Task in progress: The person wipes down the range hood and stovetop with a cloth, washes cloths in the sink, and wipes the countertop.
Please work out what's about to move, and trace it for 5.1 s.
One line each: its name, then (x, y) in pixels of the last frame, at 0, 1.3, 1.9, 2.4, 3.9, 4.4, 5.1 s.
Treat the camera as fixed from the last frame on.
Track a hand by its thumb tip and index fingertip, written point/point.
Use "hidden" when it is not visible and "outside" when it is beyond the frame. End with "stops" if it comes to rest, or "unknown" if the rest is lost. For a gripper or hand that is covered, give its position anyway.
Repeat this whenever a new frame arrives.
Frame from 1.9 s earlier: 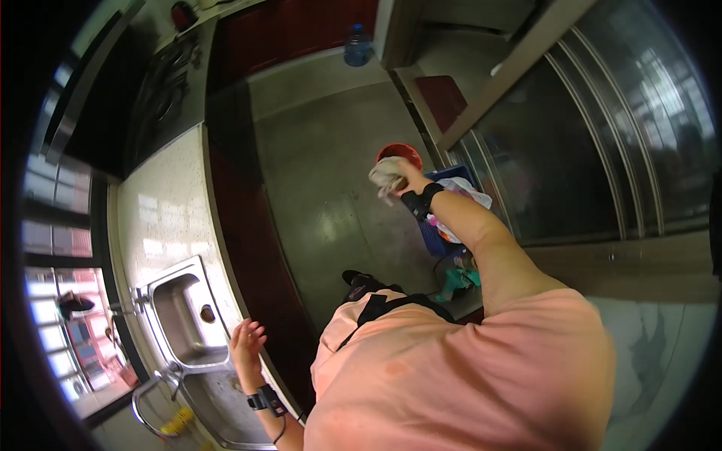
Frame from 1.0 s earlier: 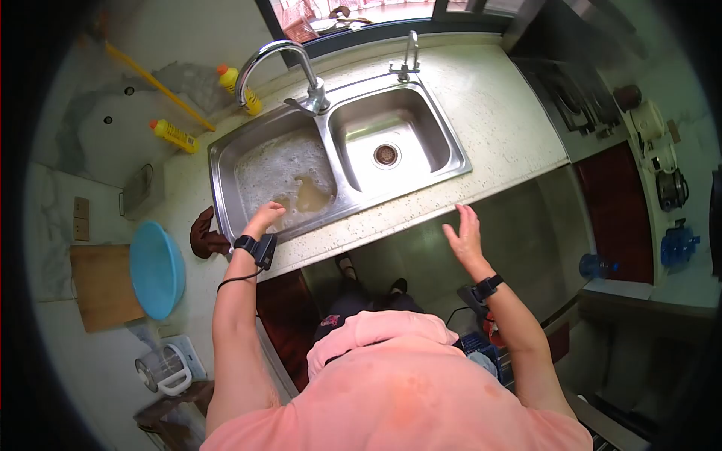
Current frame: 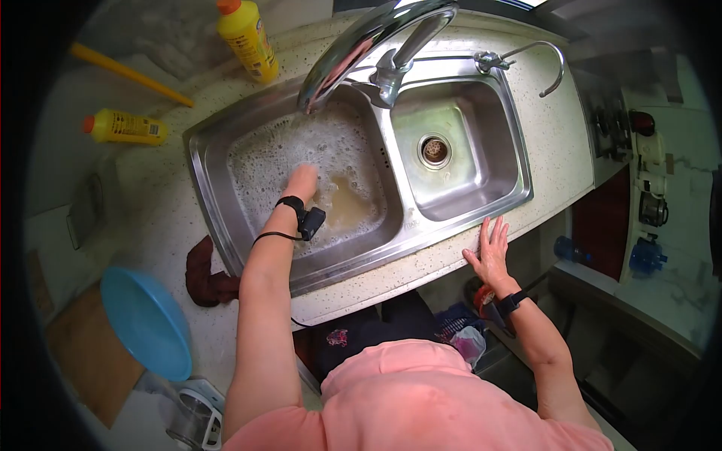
brown cloth: (205, 277) (205, 277) (205, 277) (205, 277) (205, 277) (206, 270) (222, 279)
round metal sink stopper: hidden (304, 187) (287, 221) (289, 232) (429, 153) (429, 157) (430, 161)
left hand: (309, 178)/(311, 178) (293, 190)/(295, 200) (282, 226)/(284, 231) (284, 238)/(279, 245) (252, 276)/(244, 270) (210, 280)/(188, 267) (226, 285)/(209, 287)
right hand: (465, 252)/(488, 218) (465, 252)/(489, 219) (475, 252)/(491, 220) (488, 220)/(491, 201) (434, 146)/(432, 148) (434, 150)/(435, 156) (441, 161)/(445, 161)

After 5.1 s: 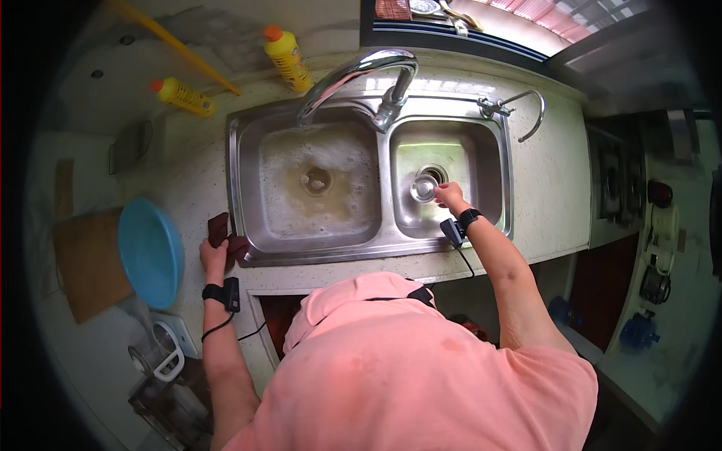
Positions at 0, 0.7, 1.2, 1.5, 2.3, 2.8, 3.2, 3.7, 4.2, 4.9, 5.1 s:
brown cloth: (226, 237) (272, 222) (277, 221) (274, 221) (266, 230) (281, 233) (319, 241) (404, 216) (453, 183) (450, 191) (450, 201)
large chrome swivel faucet: (368, 64) (368, 64) (368, 64) (357, 70) (390, 111) (453, 82) (449, 81) (444, 98) stops
left hand: (227, 241)/(213, 238) (241, 206)/(258, 207) (253, 200)/(267, 201) (249, 202)/(262, 202) (240, 211)/(252, 212) (261, 214)/(273, 215) (303, 221)/(313, 221) (408, 194)/(412, 202) (472, 180)/(453, 177) (451, 149)/(459, 155) (450, 167)/(455, 164)
right hand: (433, 189)/(437, 190) (358, 136)/(359, 107) (363, 156)/(355, 128) (302, 141)/(311, 109) (375, 166)/(357, 173) (508, 123)/(453, 136) (471, 136)/(446, 154) (430, 178)/(429, 176) (456, 194)/(450, 180) (456, 197)/(458, 193) (452, 198)/(451, 192)

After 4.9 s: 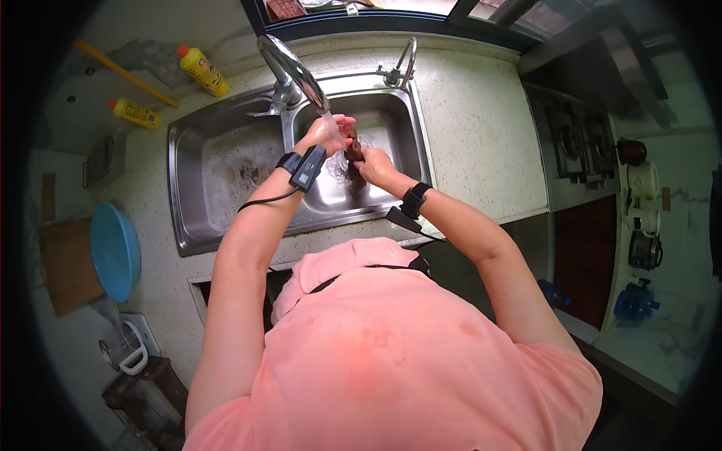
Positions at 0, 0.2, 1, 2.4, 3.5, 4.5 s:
brown cloth: (354, 161) (353, 170) (302, 206) (340, 161) (354, 164) (334, 158)
left hand: (341, 117)/(349, 120) (335, 131)/(343, 129) (277, 202)/(276, 200) (335, 137)/(339, 140) (341, 133)/(343, 144) (316, 144)/(326, 156)
right hand: (355, 163)/(359, 160) (346, 163)/(348, 158) (311, 222)/(298, 223) (336, 143)/(333, 144) (350, 140)/(333, 157) (350, 133)/(338, 134)

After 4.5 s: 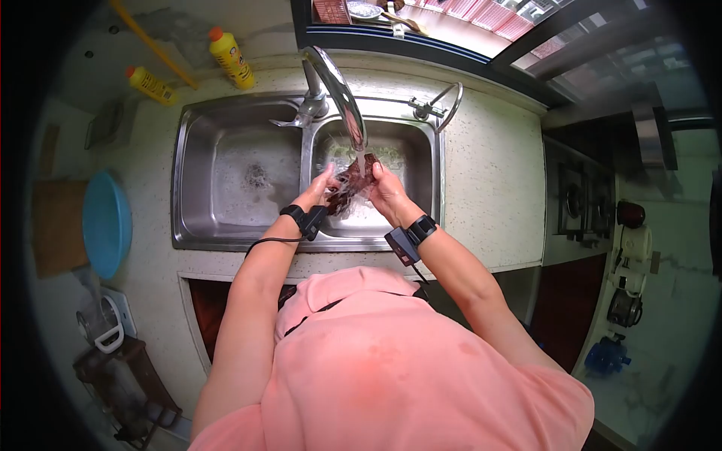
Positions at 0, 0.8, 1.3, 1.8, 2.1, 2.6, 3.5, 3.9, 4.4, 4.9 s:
brown cloth: (351, 184) (369, 189) (357, 201) (355, 180) (372, 185) (359, 197) (352, 219) (365, 223) (473, 230) (494, 197)
left hand: (335, 165)/(341, 178) (383, 184)/(373, 187) (358, 168)/(352, 180) (339, 164)/(350, 170) (376, 179)/(366, 181) (360, 169)/(357, 177) (361, 192)/(354, 199) (376, 198)/(367, 204) (455, 198)/(451, 190) (432, 215)/(424, 207)
right hand: (373, 163)/(360, 162) (372, 164)/(353, 171) (352, 169)/(344, 179) (373, 160)/(367, 166) (373, 160)/(352, 168) (360, 166)/(347, 171) (350, 193)/(342, 199) (366, 192)/(357, 202) (504, 220)/(499, 210) (489, 195)/(512, 188)

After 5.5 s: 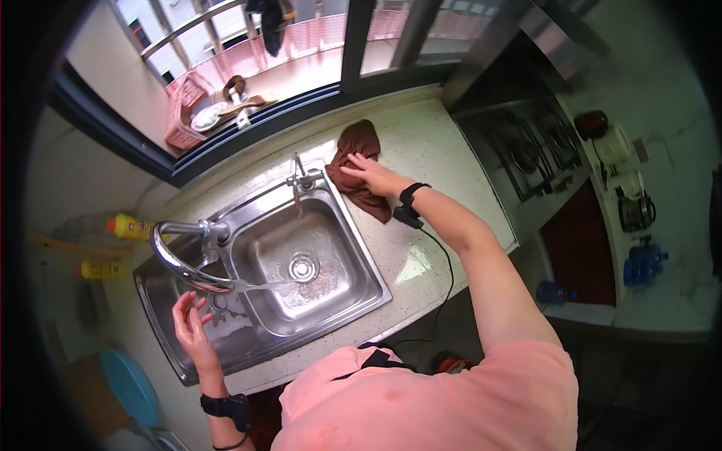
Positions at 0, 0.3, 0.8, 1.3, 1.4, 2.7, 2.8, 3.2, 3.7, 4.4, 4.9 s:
brown cloth: (359, 167) (350, 141) (305, 145) (261, 175) (257, 182) (271, 165) (278, 162) (272, 159) (272, 159) (294, 156) (330, 184)
left hand: (193, 308)/(190, 293) (193, 314)/(189, 301) (200, 324)/(194, 313) (196, 339)/(191, 331) (195, 341)/(189, 332) (190, 333)/(189, 325) (192, 333)/(190, 325) (197, 327)/(196, 320) (198, 326)/(198, 318) (206, 329)/(208, 323) (215, 327)/(219, 322)
right hand: (365, 182)/(347, 165) (346, 147)/(349, 141) (284, 138)/(297, 137) (241, 173)/(254, 169) (237, 182)/(248, 179) (287, 165)/(276, 182) (290, 165)/(286, 175) (257, 141)/(257, 146) (273, 83)/(272, 94) (319, 166)/(297, 153) (335, 197)/(330, 180)

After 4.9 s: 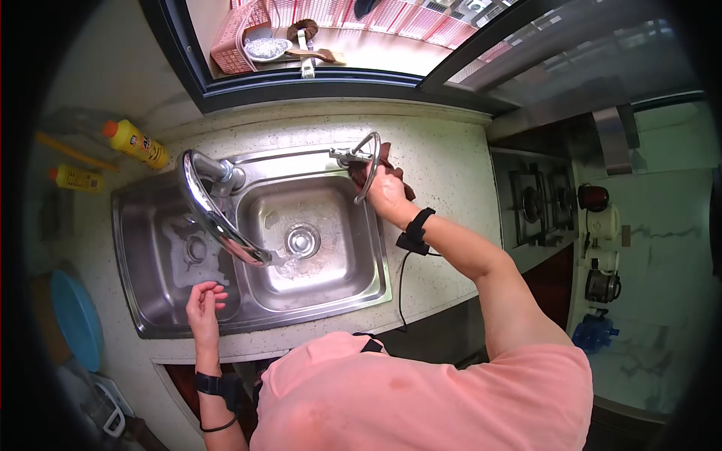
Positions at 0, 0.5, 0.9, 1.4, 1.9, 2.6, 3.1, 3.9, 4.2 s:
brown cloth: (378, 173) (297, 174) (356, 210) (383, 296) (246, 332) (247, 177) (242, 207) (170, 222) (201, 156)
right hand: (372, 185)/(372, 166) (319, 177)/(296, 157) (387, 223)/(369, 208) (378, 332)/(380, 311) (236, 348)/(233, 339) (247, 190)/(249, 173) (227, 217)/(230, 212) (204, 306)/(192, 290) (241, 313)/(234, 305)

